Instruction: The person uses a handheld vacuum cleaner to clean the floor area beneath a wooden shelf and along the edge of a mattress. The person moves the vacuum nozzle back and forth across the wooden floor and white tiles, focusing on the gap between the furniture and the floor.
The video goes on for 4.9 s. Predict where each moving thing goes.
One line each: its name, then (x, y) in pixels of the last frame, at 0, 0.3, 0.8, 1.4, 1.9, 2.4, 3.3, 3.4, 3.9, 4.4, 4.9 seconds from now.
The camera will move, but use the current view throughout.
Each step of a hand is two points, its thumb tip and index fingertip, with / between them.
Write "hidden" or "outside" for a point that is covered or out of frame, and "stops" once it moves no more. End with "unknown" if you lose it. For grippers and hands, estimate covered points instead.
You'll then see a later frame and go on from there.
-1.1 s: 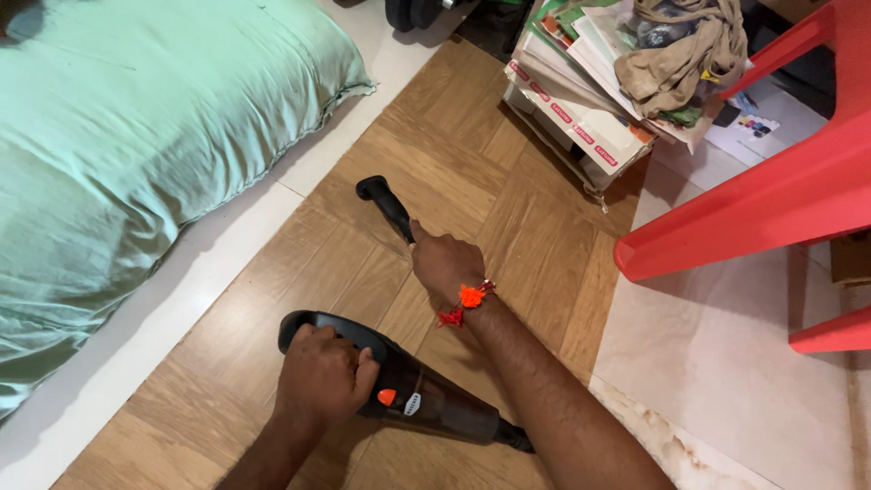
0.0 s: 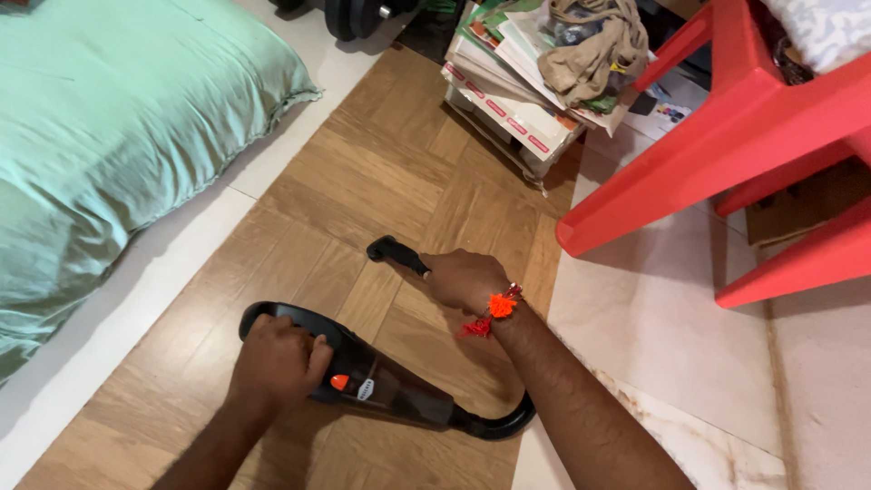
black handheld vacuum cleaner with hose: (362, 373) (365, 384) (380, 404) (382, 396) (377, 387) (373, 367) (384, 375) (381, 380) (365, 389) (354, 363) (348, 347)
left hand: (325, 341)/(307, 362) (328, 344)/(310, 363) (347, 357)/(322, 375) (353, 355)/(332, 369) (349, 344)/(326, 357) (343, 324)/(320, 342) (356, 332)/(330, 345) (352, 334)/(329, 347) (333, 341)/(309, 357) (314, 315)/(294, 341) (301, 308)/(286, 335)
right hand: (432, 280)/(422, 263) (464, 294)/(438, 280) (499, 322)/(477, 303) (467, 313)/(464, 284) (444, 297)/(445, 270) (431, 275)/(429, 245) (459, 305)/(455, 276) (467, 309)/(463, 281) (463, 332)/(446, 289) (450, 317)/(433, 280) (412, 288)/(414, 260)

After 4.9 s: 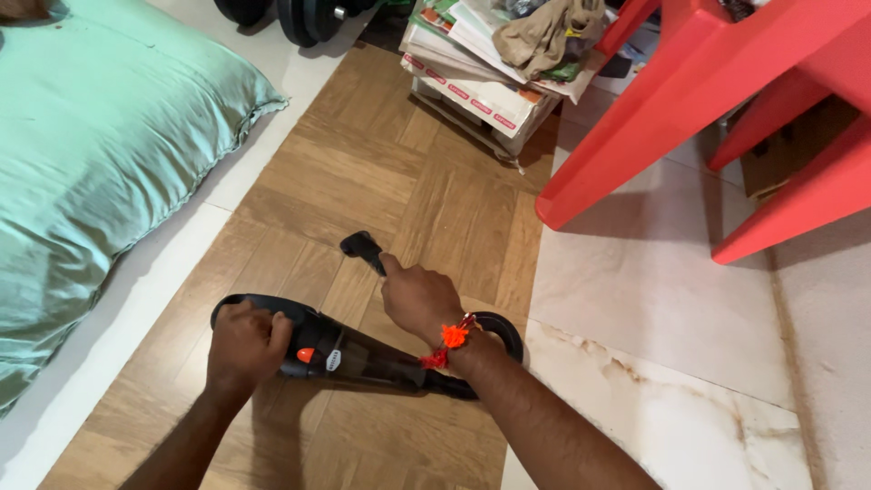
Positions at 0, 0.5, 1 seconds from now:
right hand: (387, 285)/(388, 257) (364, 279)/(360, 242) (352, 273)/(351, 239)

